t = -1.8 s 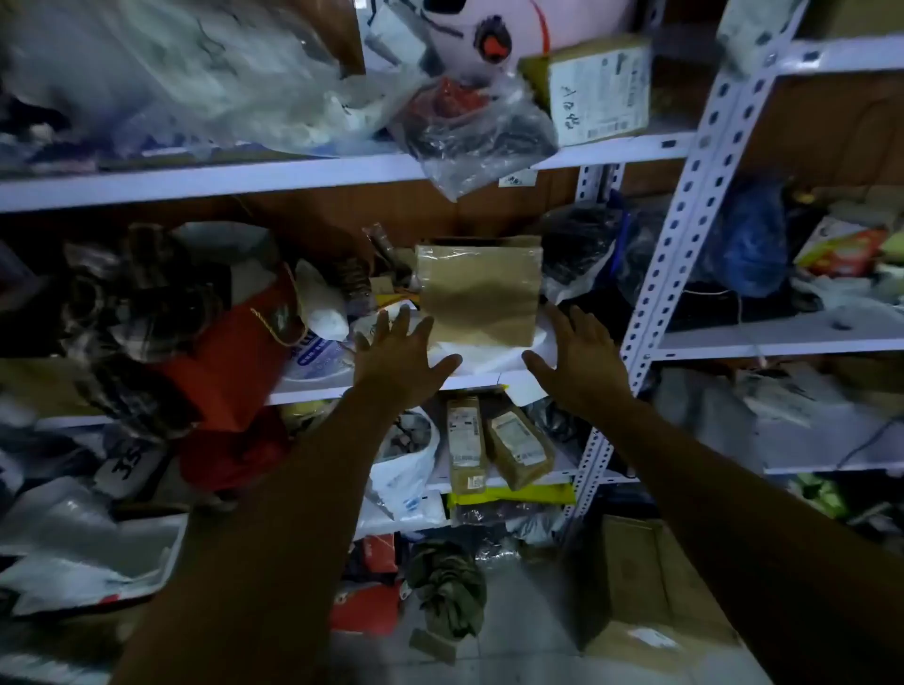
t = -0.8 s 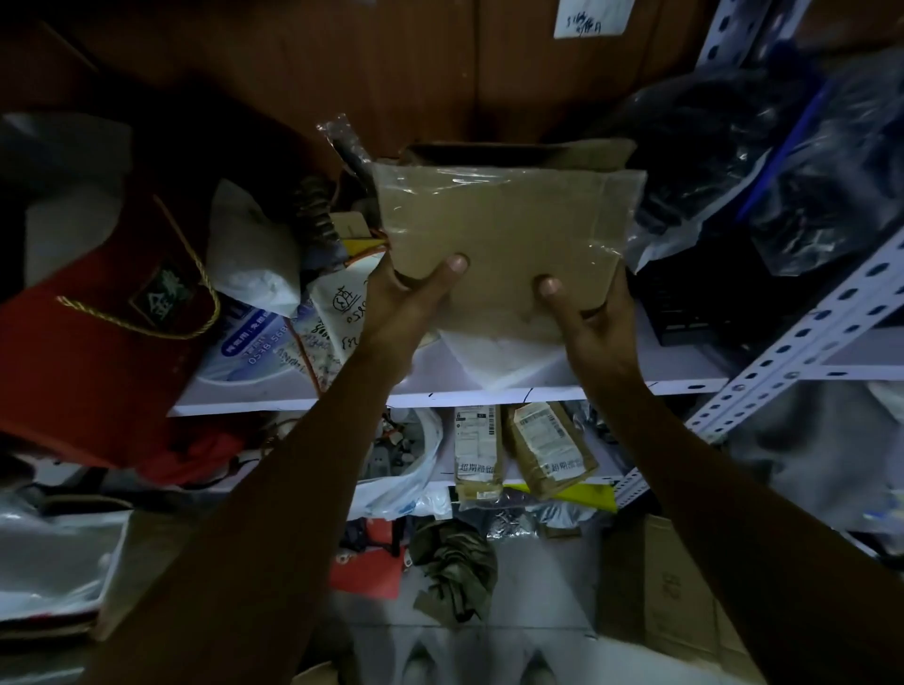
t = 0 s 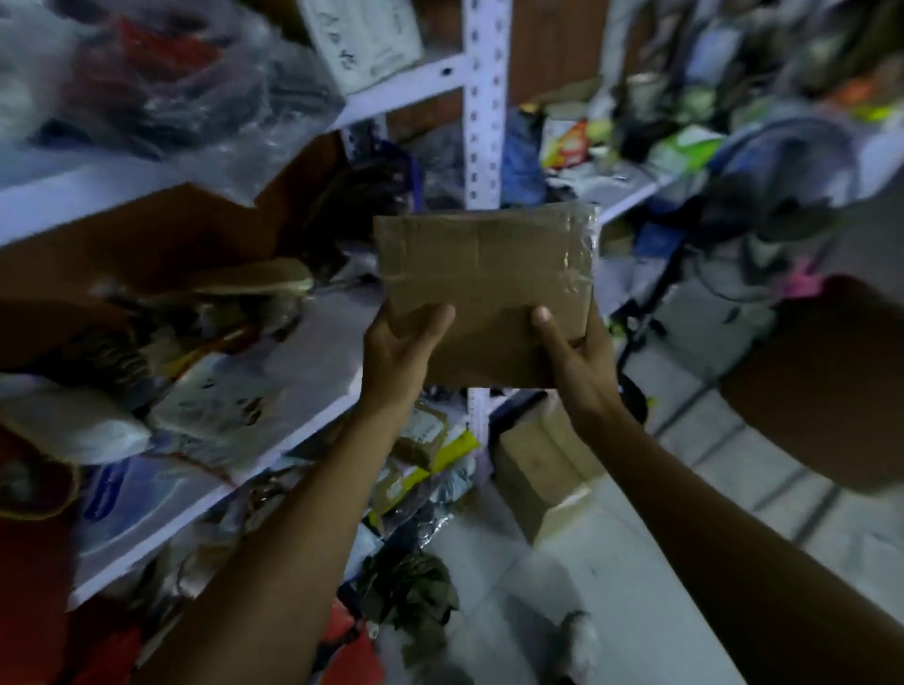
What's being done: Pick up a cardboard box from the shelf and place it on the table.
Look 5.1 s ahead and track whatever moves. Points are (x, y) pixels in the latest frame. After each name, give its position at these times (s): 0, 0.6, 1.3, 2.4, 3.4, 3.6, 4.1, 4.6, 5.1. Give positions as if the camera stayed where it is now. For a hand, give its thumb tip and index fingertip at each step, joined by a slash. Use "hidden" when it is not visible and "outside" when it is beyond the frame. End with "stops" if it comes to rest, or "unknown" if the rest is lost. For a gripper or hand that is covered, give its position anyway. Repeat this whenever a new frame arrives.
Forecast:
small brown cardboard box: (487, 297) outside hidden hidden hidden hidden hidden hidden hidden
left hand: (448, 312)/(428, 285) outside unknown
right hand: (535, 306)/(556, 279) outside unknown

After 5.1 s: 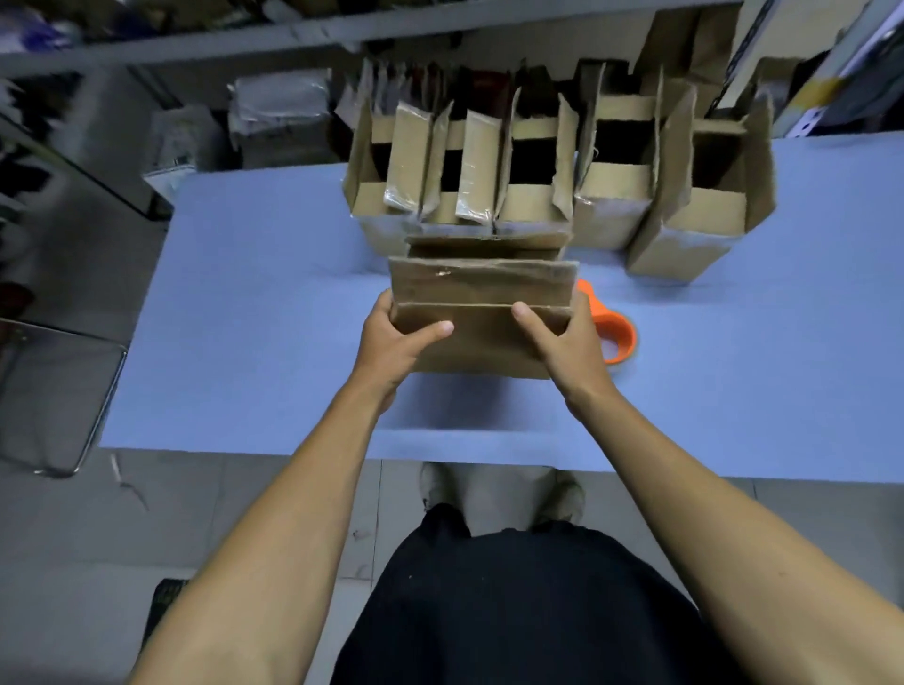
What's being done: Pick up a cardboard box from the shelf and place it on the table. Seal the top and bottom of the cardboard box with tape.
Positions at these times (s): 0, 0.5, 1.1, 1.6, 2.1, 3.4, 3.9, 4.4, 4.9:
small brown cardboard box: (482, 314) (455, 339) (458, 333) (463, 332) (465, 324) (453, 348) (453, 348) (453, 348) (466, 338)
orange and blue tape dispenser: (609, 328) (609, 328) (609, 328) (593, 318) (575, 236) (452, 300) (467, 308) (472, 307) (474, 301)
left hand: (450, 323)/(423, 297) (421, 347)/(402, 338) (460, 373)/(453, 328) (461, 376)/(457, 330) (463, 361)/(471, 313) (404, 292)/(411, 302) (389, 315)/(396, 321) (417, 326)/(408, 336) (404, 310)/(407, 297)
right hand: (513, 306)/(542, 286) (500, 354)/(522, 336) (495, 359)/(498, 323) (564, 355)/(586, 319) (574, 243)/(595, 225) (445, 325)/(452, 289) (460, 333)/(465, 295) (465, 325)/(472, 284) (470, 319)/(476, 277)

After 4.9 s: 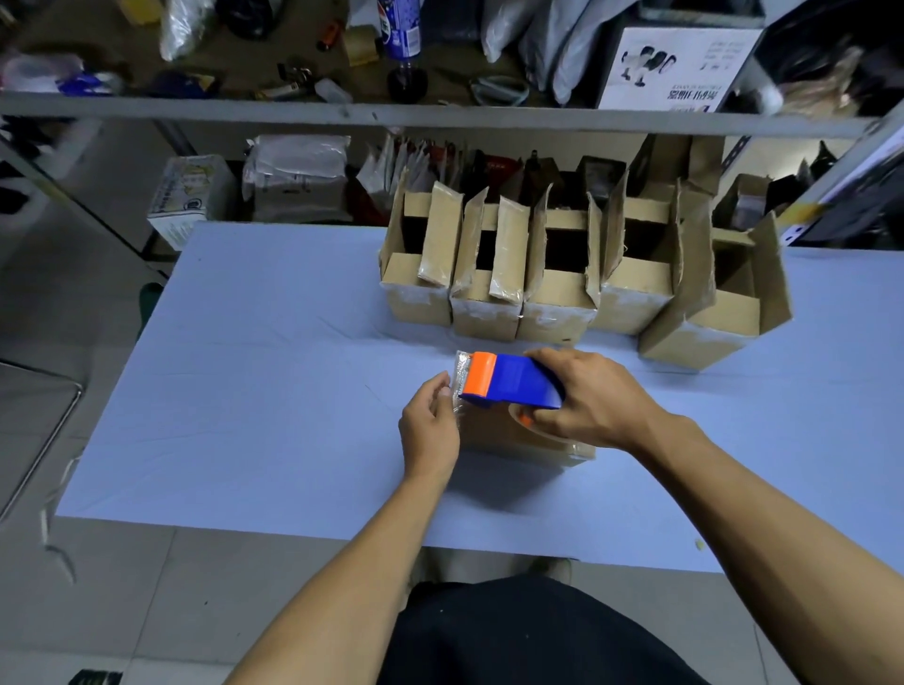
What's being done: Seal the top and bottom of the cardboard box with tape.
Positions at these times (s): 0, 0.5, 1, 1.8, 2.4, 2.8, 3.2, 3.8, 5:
small brown cardboard box: (511, 424) (512, 418) (521, 421) (539, 410) (541, 403) (542, 403) (547, 401) (543, 402) (521, 446)
orange and blue tape dispenser: (513, 383) (507, 375) (550, 401) (653, 431) (662, 431) (688, 443) (643, 421) (664, 416) (611, 372)
left hand: (439, 386)/(440, 371) (456, 372)/(460, 354) (452, 375)/(459, 364) (460, 384)/(467, 354) (606, 470)/(596, 385) (600, 459)/(588, 376) (604, 440)/(592, 373) (611, 410)/(589, 372) (545, 347)/(554, 358)
right hand: (519, 406)/(524, 362) (507, 393)/(499, 326) (554, 418)/(535, 362) (650, 448)/(639, 393) (653, 448)/(644, 391) (687, 464)/(669, 414) (655, 426)/(639, 403) (661, 428)/(652, 383) (614, 400)/(616, 335)

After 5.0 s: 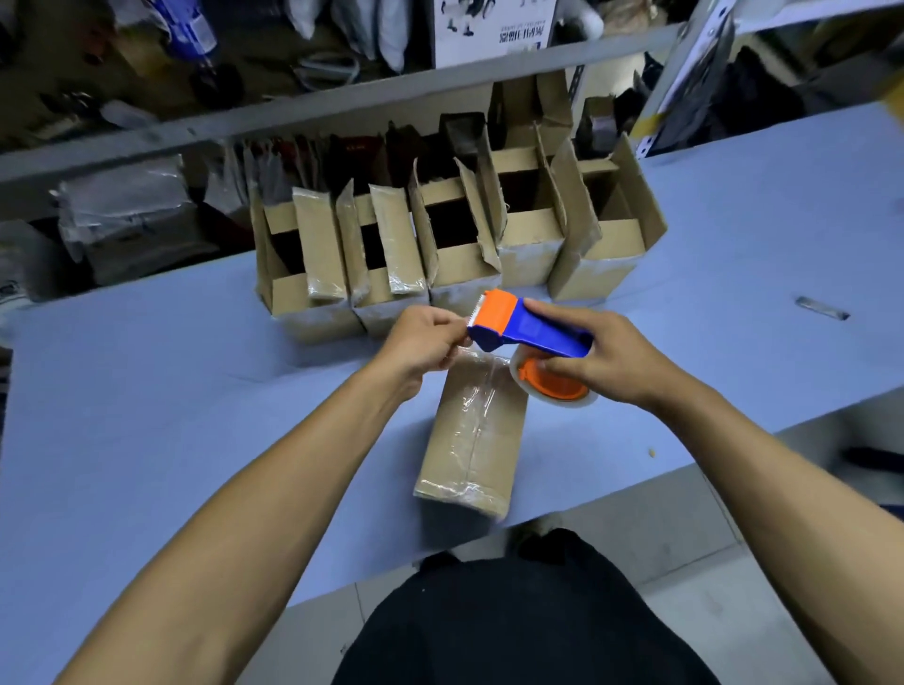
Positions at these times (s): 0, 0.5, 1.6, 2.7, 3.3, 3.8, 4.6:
small brown cardboard box: (473, 435) (473, 435) (485, 436) (504, 434) (502, 440) (473, 443) (388, 383)
orange and blue tape dispenser: (533, 339) (578, 359) (575, 380) (550, 348) (570, 362) stops
left hand: (464, 332)/(477, 340) (441, 338)/(446, 354) (541, 414)/(515, 352) (556, 402)/(520, 344) (478, 361)/(475, 358) (428, 353)/(432, 368) (367, 360)/(341, 335)
right hand: (544, 364)/(526, 301) (601, 378)/(575, 332) (590, 404)/(602, 376) (555, 368)/(558, 320) (557, 379)/(546, 384) (497, 341)/(504, 364) (426, 351)/(414, 328)

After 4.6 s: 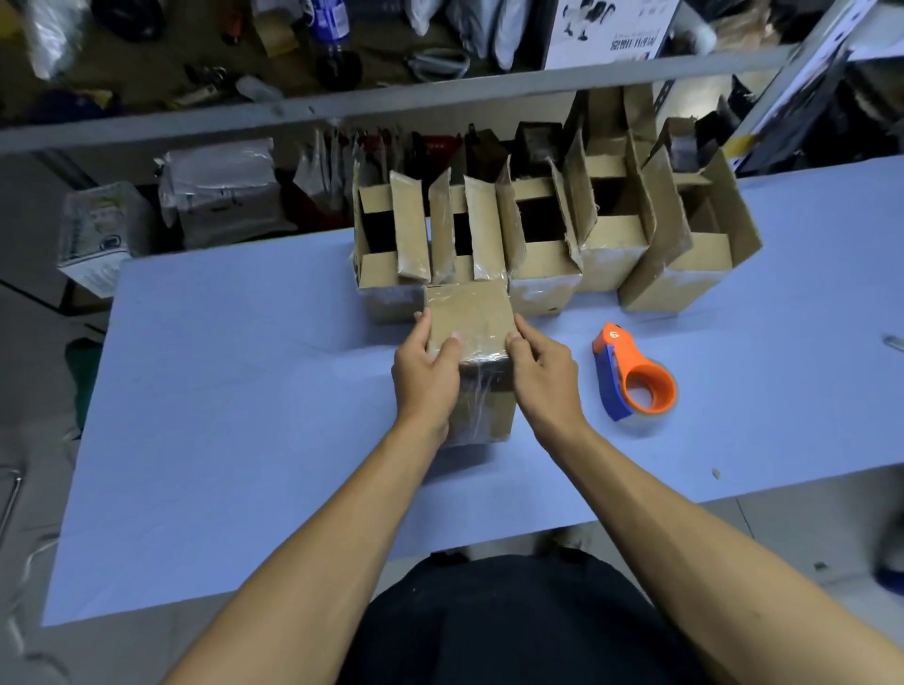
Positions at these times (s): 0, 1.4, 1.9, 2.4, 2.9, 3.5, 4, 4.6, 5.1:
small brown cardboard box: (472, 362) (549, 419) (538, 422) (537, 422) (539, 424) (539, 424) (539, 424) (552, 423) (550, 426)
orange and blue tape dispenser: (633, 376) (633, 376) (632, 365) (619, 322) (592, 293) (634, 346) (634, 363) (630, 368) (672, 385)
left hand: (455, 337)/(428, 311) (522, 428)/(495, 425) (542, 370)/(488, 354) (547, 371)/(506, 357) (543, 255)/(555, 280) (510, 317)/(515, 329) (522, 326)/(527, 343) (607, 406)/(569, 343) (599, 404)/(576, 335)
right hand: (516, 334)/(504, 311) (571, 357)/(594, 357) (624, 405)/(632, 349) (609, 351)/(640, 336) (595, 326)/(621, 294) (647, 374)/(658, 342) (643, 386)/(657, 364) (638, 391)/(664, 369) (680, 412)/(683, 375)

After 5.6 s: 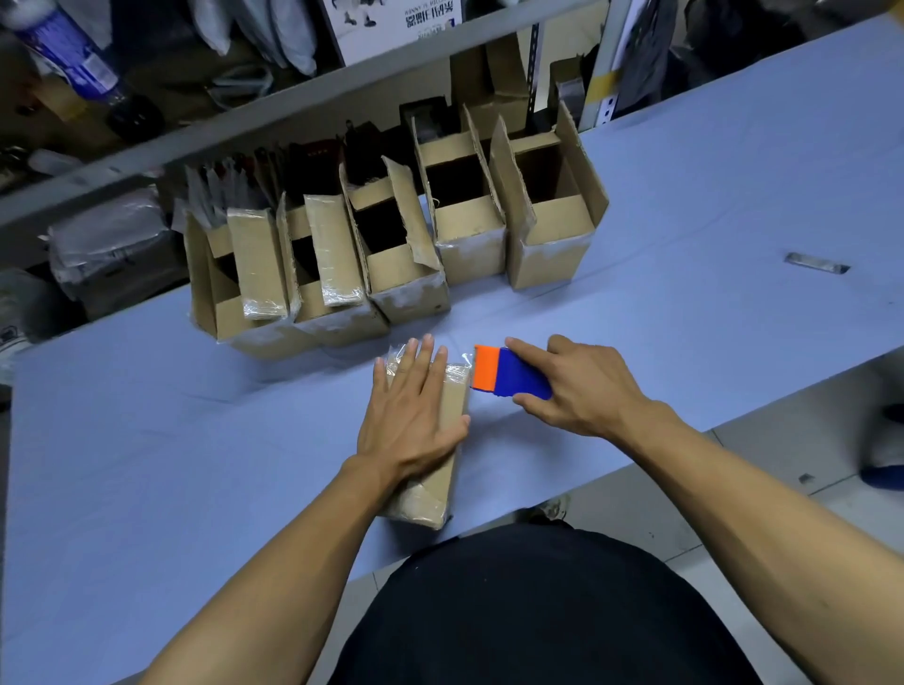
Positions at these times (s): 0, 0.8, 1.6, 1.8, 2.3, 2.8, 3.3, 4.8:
small brown cardboard box: (425, 445) (440, 449) (386, 388) (395, 387) (390, 386) (394, 387) (420, 419) (51, 362)
orange and blue tape dispenser: (513, 373) (516, 349) (516, 349) (516, 349) (516, 349) (516, 349) (516, 349) hidden
left hand: (464, 412)/(438, 344) (411, 372)/(406, 365) (339, 357)/(337, 355) (363, 347)/(335, 332) (349, 349)/(359, 332) (322, 339)/(360, 334) (381, 394)/(392, 387) (8, 344)/(31, 344)
right hand: (518, 388)/(509, 329) (503, 370)/(489, 369) (416, 338)/(411, 346) (382, 340)/(412, 306) (399, 322)/(391, 303) (396, 361)/(394, 331) (415, 398)/(431, 371) (26, 350)/(52, 337)

